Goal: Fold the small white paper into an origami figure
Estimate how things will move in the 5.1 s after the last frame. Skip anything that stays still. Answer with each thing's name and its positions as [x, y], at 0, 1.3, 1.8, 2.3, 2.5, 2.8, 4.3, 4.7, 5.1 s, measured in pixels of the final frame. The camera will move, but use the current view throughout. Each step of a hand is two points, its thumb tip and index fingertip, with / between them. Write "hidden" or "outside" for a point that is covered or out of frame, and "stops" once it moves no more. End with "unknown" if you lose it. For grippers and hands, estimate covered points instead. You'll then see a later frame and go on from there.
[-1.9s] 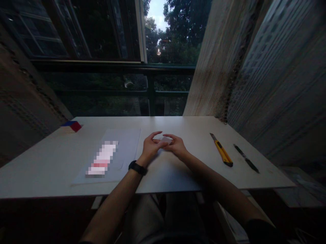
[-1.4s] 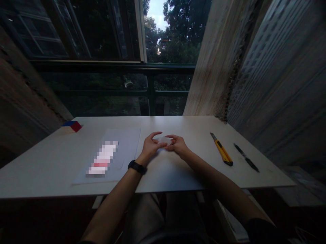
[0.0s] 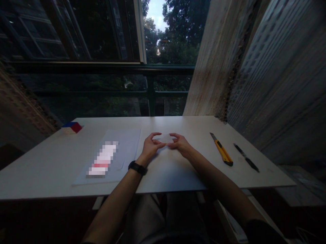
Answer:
left hand: [167, 145]/[161, 134] [167, 142]/[164, 139] [163, 138]/[160, 136] [163, 139]/[160, 135] [163, 139]/[160, 135] [164, 139]/[161, 134] stops
right hand: [167, 146]/[168, 136] [170, 138]/[170, 132] [166, 147]/[164, 141] [166, 147]/[164, 141] [166, 145]/[165, 141] [166, 146]/[165, 142] [165, 149]/[164, 144] [164, 147]/[164, 144] [166, 145]/[166, 143]

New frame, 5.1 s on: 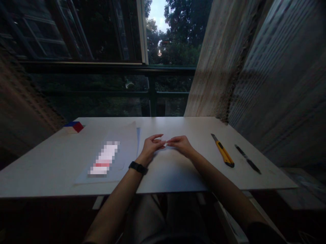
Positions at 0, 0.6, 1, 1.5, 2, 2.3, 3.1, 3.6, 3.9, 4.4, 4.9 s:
small white folded paper: [166, 144] [165, 145] [166, 144] [167, 138] stops
right hand: [167, 145]/[167, 143] [167, 149]/[165, 146] [167, 147]/[166, 146] [168, 143]/[169, 143] [168, 142]/[168, 142] [167, 143]/[169, 143] [169, 141]/[170, 140] stops

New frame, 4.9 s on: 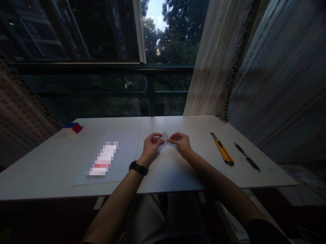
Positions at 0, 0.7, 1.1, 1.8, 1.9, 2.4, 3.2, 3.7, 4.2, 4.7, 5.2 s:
right hand: [167, 141]/[171, 139] [167, 143]/[171, 138] [167, 142]/[171, 138] [167, 143]/[171, 138] [167, 143]/[171, 138] [168, 143]/[175, 138] [167, 144]/[171, 138] [166, 144]/[170, 140] [167, 149]/[170, 142] stops

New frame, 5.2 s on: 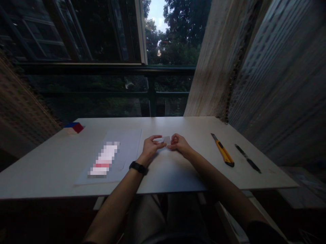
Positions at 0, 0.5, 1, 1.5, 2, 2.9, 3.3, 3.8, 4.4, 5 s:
left hand: [168, 145]/[162, 137] [167, 144]/[163, 139] [165, 137]/[167, 142] [167, 140]/[166, 144] [167, 139]/[166, 144] [165, 141]/[162, 143] [167, 142]/[166, 142] [166, 142]/[162, 141] [165, 142]/[161, 141] [167, 141]/[166, 138]
right hand: [167, 148]/[173, 141] [168, 147]/[169, 138] [168, 145]/[171, 138] [168, 146]/[170, 139] [169, 145]/[169, 137] [165, 145]/[167, 138] [166, 144]/[169, 138] [165, 145]/[167, 142] [164, 146]/[167, 139] [168, 139]/[170, 133]

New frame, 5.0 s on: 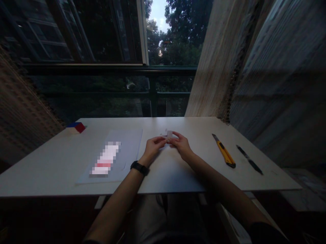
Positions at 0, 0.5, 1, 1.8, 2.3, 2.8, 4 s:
small white folded paper: [169, 136] [168, 139] [163, 138] [170, 144] [167, 140] [166, 143] [169, 141]
left hand: [168, 141]/[166, 139] [166, 141]/[166, 141] [163, 137]/[161, 139] [169, 145]/[168, 144] [162, 136]/[164, 143] [165, 141]/[164, 144] [168, 142]/[169, 144]
right hand: [169, 139]/[171, 133] [165, 147]/[166, 135] [170, 142]/[170, 132] [172, 147]/[167, 143] [170, 141]/[167, 139] [169, 144]/[165, 141] [170, 139]/[170, 141]

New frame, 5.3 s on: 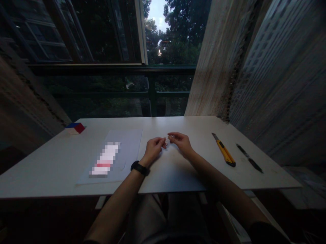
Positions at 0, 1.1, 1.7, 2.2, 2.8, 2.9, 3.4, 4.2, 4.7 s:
left hand: [166, 139]/[166, 144] [166, 140]/[163, 145] [167, 140]/[164, 145] [167, 140]/[164, 145] [170, 143]/[168, 148] stops
right hand: [169, 138]/[168, 135] [168, 139]/[168, 135] [168, 143]/[169, 132] [168, 143]/[169, 133] [171, 139]/[172, 130] [170, 139]/[172, 130] [170, 138]/[172, 131] [170, 138]/[170, 134] [170, 137]/[170, 135]

